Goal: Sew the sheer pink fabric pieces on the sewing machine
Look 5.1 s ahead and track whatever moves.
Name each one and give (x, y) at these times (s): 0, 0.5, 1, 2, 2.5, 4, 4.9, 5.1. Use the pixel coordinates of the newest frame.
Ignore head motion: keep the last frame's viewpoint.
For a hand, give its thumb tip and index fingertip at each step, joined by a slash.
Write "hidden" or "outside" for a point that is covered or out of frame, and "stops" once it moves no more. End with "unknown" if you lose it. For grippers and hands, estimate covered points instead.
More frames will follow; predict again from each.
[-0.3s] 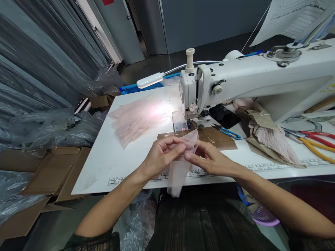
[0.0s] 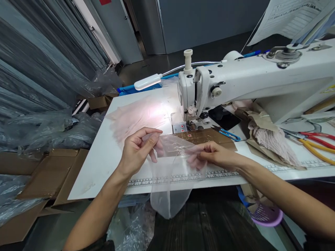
sheer pink fabric piece: (172, 171) (176, 144) (181, 143) (185, 144) (185, 143) (183, 144) (183, 144) (183, 140)
left hand: (162, 136)/(162, 135) (163, 119)/(163, 117) (187, 153)/(190, 134) (184, 146)/(186, 147) (185, 149)/(186, 148) (182, 143)/(182, 140) (184, 141)/(186, 133) (186, 138)/(187, 131)
right hand: (192, 157)/(184, 157) (192, 134)/(191, 137) (192, 136)/(193, 137) (194, 141)/(185, 136) (193, 140)/(184, 135) (197, 145)/(186, 144) (196, 146)/(187, 144) (196, 143)/(188, 141)

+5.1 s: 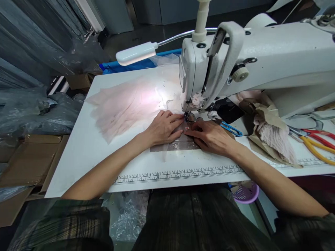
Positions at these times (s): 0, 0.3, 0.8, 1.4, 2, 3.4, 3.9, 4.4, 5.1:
sheer pink fabric piece: (179, 134) (178, 132) (177, 132) (177, 128) (177, 128) (184, 131) (183, 129) (182, 128) (178, 122)
left hand: (182, 132)/(184, 123) (182, 131)/(184, 121) (182, 131)/(184, 121) (183, 132)/(185, 127) (183, 128)/(184, 122) (187, 136)/(187, 136) (186, 140)/(186, 140) (185, 148)/(187, 141) (186, 143)/(185, 133)
right hand: (194, 138)/(185, 134) (195, 136)/(185, 131) (195, 136)/(185, 132) (194, 136)/(185, 132) (193, 134)/(185, 124) (195, 130)/(186, 124) (195, 132)/(186, 125) (195, 133)/(186, 128) (193, 131)/(185, 123)

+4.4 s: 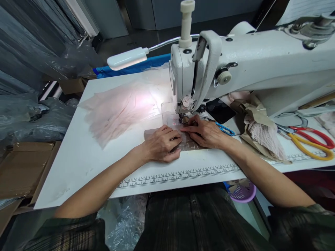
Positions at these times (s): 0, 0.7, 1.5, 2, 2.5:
sheer pink fabric piece: (177, 130) (173, 124) (171, 119) (168, 111) (166, 109)
left hand: (180, 149)/(182, 142) (181, 145)/(180, 135) (179, 139)/(180, 126) (178, 136)/(180, 122) (178, 135)/(179, 121)
right hand: (190, 134)/(181, 129) (187, 132)/(180, 125) (188, 132)/(181, 124) (192, 126)/(183, 123) (193, 118)/(196, 126)

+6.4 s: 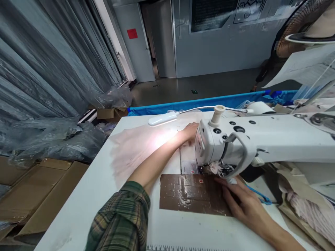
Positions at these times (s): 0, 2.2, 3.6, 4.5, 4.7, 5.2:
sheer pink fabric piece: hidden (184, 220) (196, 197) (199, 202) (196, 203) (199, 209)

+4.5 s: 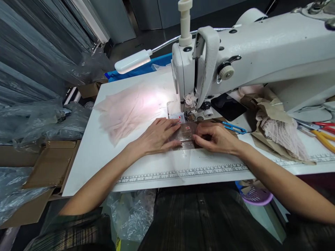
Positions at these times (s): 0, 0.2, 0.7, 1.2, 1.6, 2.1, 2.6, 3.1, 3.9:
sheer pink fabric piece: (182, 142) (180, 143) (182, 146) (178, 145) (180, 144) (175, 132) (179, 134) stops
left hand: (180, 142)/(183, 129) (178, 133)/(181, 132) (180, 131)/(179, 132) (165, 124)/(165, 121) (181, 129)/(177, 132) (179, 112)/(177, 111) (182, 153)/(182, 150) (180, 146)/(184, 143) (183, 152)/(184, 149)
right hand: (194, 139)/(203, 145) (194, 135)/(199, 141) (183, 138)/(181, 135) (187, 138)/(192, 146) (190, 138)/(192, 145) (186, 136)/(183, 131) (192, 133)/(181, 130) (199, 147)/(188, 144) (196, 134)/(184, 129)

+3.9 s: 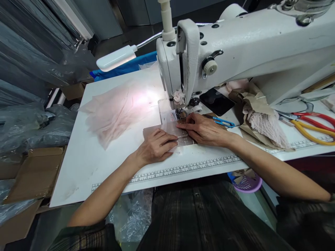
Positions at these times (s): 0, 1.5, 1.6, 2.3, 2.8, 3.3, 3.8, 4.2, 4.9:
left hand: (176, 150)/(177, 147) (176, 150)/(178, 146) (176, 150)/(178, 146) (175, 148)/(173, 130) (174, 145)/(174, 128) (176, 132)/(177, 124) (175, 127)/(176, 117) stops
right hand: (188, 131)/(176, 127) (191, 136)/(179, 132) (190, 139)/(178, 135) (189, 139)/(178, 136) (189, 139)/(178, 136) (189, 139)/(177, 135) (187, 132)/(177, 127) stops

